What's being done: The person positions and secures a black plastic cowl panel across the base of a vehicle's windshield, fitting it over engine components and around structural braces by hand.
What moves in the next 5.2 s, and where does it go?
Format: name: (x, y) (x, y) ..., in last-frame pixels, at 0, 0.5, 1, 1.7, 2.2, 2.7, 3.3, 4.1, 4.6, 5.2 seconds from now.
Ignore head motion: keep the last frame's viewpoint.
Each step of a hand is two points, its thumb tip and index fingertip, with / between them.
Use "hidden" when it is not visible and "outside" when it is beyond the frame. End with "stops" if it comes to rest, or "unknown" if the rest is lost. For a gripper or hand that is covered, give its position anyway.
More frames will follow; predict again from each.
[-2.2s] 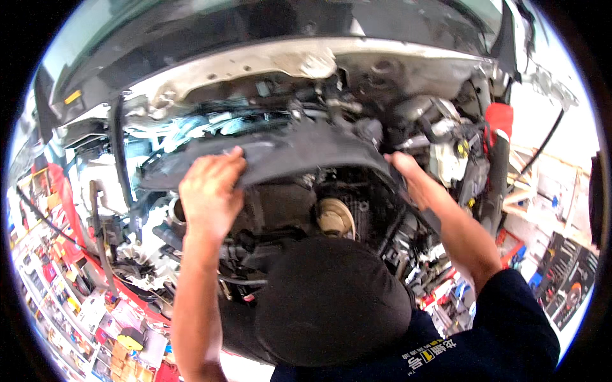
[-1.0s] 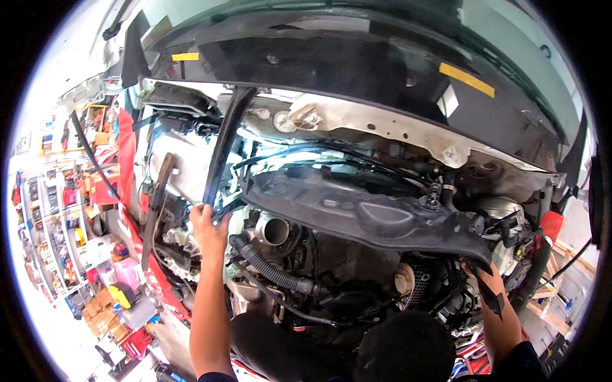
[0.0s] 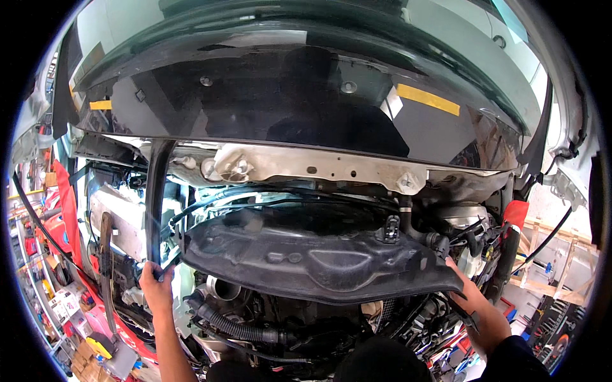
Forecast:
black plastic cowl panel: (320, 256) (319, 254) (324, 246) (327, 255) (345, 240) (354, 223) (353, 217) (357, 241) (341, 234) (336, 202)
LED work light with metal stand: (115, 225) (115, 225) (115, 225) (115, 225) (115, 225) (115, 225) (115, 225) (115, 225) (115, 225) (125, 212)
left hand: (170, 268)/(157, 273) (167, 267)/(157, 272) (159, 275)/(152, 268) (328, 301)/(342, 265) (320, 277)/(337, 257) (316, 255)/(331, 234) (318, 256)/(334, 238) (312, 266)/(345, 244) (329, 274)/(336, 249) (118, 275)/(108, 277)
right hand: (439, 278)/(436, 253) (434, 275)/(429, 256) (426, 251)/(420, 247) (424, 247)/(422, 254) (433, 238)/(422, 248) (422, 246)/(423, 256) (424, 235)/(422, 245) (434, 251)/(429, 266) (434, 249)/(430, 262) (442, 247)/(450, 263)

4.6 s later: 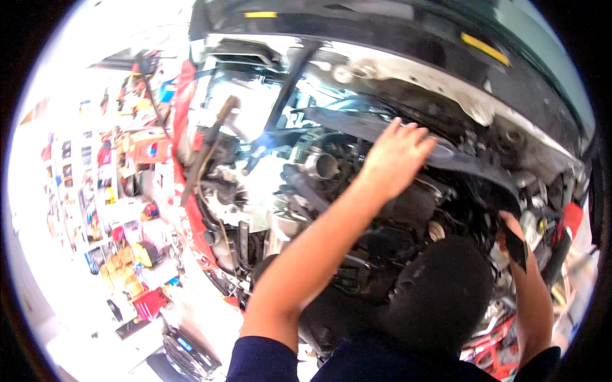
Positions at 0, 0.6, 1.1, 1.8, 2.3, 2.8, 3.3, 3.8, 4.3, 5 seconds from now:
black plastic cowl panel: (430, 153) (428, 146) (414, 144) (402, 147) (408, 152) (408, 153) (406, 153) (404, 174) (420, 169) (407, 171)
LED work light with metal stand: (239, 115) (242, 110) (339, 220) (295, 194) (327, 239) (273, 205) (164, 159) (184, 141) (208, 123) (208, 123)
left hand: (419, 159)/(428, 138) (213, 159)/(201, 161) (260, 242)/(252, 233) (255, 250)/(246, 231) (264, 269)/(261, 252) (258, 254)/(250, 241) (196, 219)/(190, 215) (197, 193)/(191, 194) (340, 154)/(351, 115) (334, 135)/(338, 118)
right hand: (499, 211)/(493, 223) (506, 216)/(509, 232) (496, 213)/(497, 223) (490, 213)/(485, 225) (494, 215)/(490, 226) (495, 211)/(488, 221) (499, 214)/(491, 222) (496, 218)/(491, 237) (496, 221)/(489, 239) (481, 226)/(477, 246)

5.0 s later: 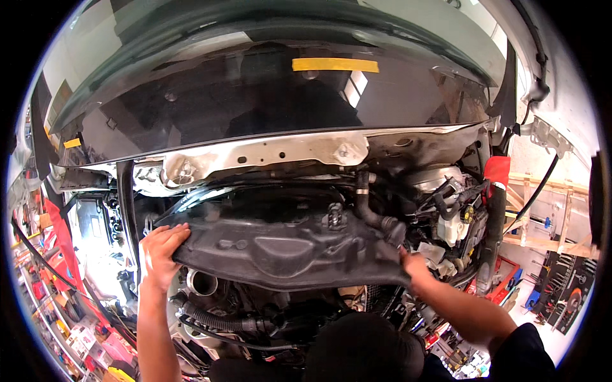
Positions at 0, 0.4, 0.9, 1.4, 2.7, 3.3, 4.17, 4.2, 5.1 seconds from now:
black plastic cowl panel: (284, 246) (293, 248) (295, 229) (287, 216) (294, 215) (288, 214) (290, 225) (289, 225) (281, 224)
left hand: (192, 251)/(186, 232) (197, 270)/(198, 244) (186, 261)/(183, 229) (149, 257)/(141, 256) (149, 269)/(145, 270) (149, 269)/(141, 264) (232, 270)/(207, 236) (201, 265)/(169, 237) (150, 274)/(148, 271)
right hand: (395, 245)/(399, 260) (401, 233)/(406, 250) (401, 221)/(402, 238) (396, 218)/(400, 233) (403, 217)/(403, 231) (395, 216)/(397, 227) (388, 223)/(390, 238) (391, 224)/(393, 240) (396, 224)/(403, 234)

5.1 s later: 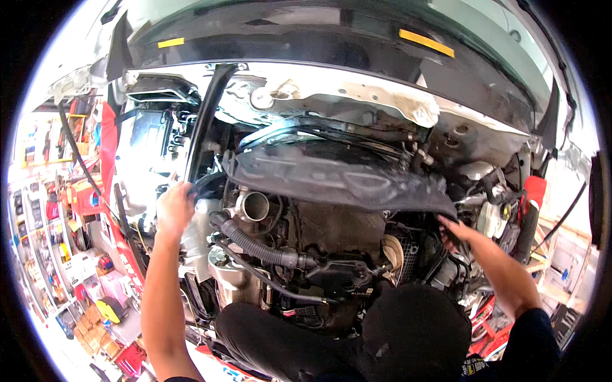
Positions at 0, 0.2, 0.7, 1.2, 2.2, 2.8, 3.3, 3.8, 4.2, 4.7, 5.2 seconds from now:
black plastic cowl panel: (339, 178) (339, 182) (329, 180) (315, 186) (299, 185) (308, 188) (318, 183) (344, 195) (361, 194) (346, 211) (355, 207)
left hand: (191, 195)/(190, 192) (193, 203)/(193, 199) (207, 208)/(204, 200) (209, 213)/(206, 207) (211, 217)/(205, 209) (210, 222)/(195, 209) (203, 220)/(192, 210) (181, 223)/(165, 205) (356, 163)/(352, 153) (345, 164)/(346, 160) (343, 166)/(350, 161)
right hand: (438, 214)/(441, 228) (442, 218)/(441, 229) (477, 220)/(477, 214) (228, 163)/(228, 155) (218, 177)/(214, 178) (216, 184)/(211, 184) (276, 155)/(269, 141) (423, 235)/(431, 196) (423, 237)/(423, 194) (409, 159)/(417, 154) (432, 178)/(432, 174)

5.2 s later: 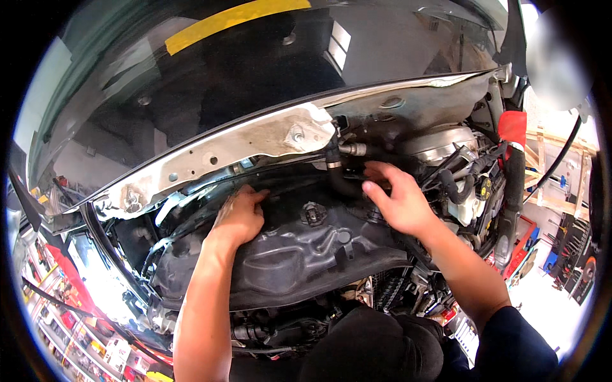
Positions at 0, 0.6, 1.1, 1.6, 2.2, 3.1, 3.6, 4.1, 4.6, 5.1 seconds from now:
black plastic cowl panel: (282, 256) (264, 247) (249, 257) (238, 254) (237, 230) (248, 206) (252, 231) (254, 244) (274, 243) (295, 251)
left hand: (255, 205)/(264, 191) (203, 233)/(199, 220) (197, 306)/(188, 273) (191, 294)/(186, 270) (197, 256)/(198, 234) (194, 323)/(193, 322) (201, 330)/(195, 321) (200, 332)/(196, 324) (194, 328)/(188, 320) (180, 328)/(178, 319)
right hand: (365, 186)/(367, 173) (329, 285)/(319, 238) (353, 281)/(335, 264) (351, 267)/(336, 249) (362, 217)/(352, 207) (354, 217)/(343, 202) (342, 233)/(326, 203) (288, 263)/(278, 248) (271, 270)/(268, 255) (429, 284)/(449, 274)

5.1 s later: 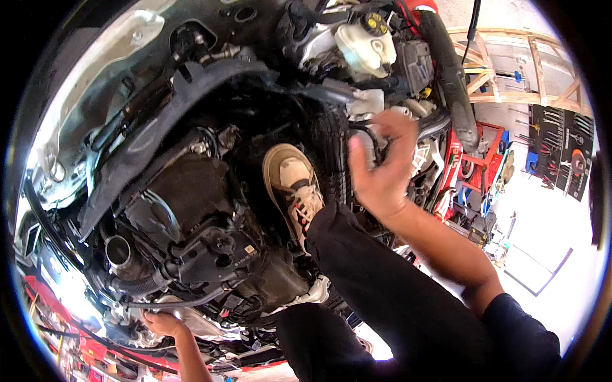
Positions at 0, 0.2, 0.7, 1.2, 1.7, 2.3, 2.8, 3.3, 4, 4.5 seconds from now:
black plastic cowl panel: (153, 129) (146, 140) (141, 136) (152, 125) (139, 145) (129, 167) (137, 164) (141, 166) (140, 158) (145, 161)
LED work light with metal stand: (62, 291) (62, 291) (62, 291) (62, 291) (62, 291) (62, 291) (62, 291) (62, 291) (99, 333) (96, 292)
left hand: (144, 313)/(143, 306) (143, 311)/(141, 305) (147, 302)/(148, 299) (149, 300)/(149, 295) (156, 301)/(155, 297) (164, 303)/(158, 299) (166, 303)/(160, 298) (168, 302)/(161, 298) (172, 358)/(171, 361) (179, 330)/(174, 330)
right hand: (354, 142)/(373, 118) (314, 112)/(325, 77) (317, 68)/(323, 55) (336, 87)/(343, 70) (230, 91)/(206, 41) (184, 137)/(160, 118) (203, 130)/(167, 113) (204, 132)/(171, 115) (209, 141)/(179, 117) (211, 138)/(199, 129)

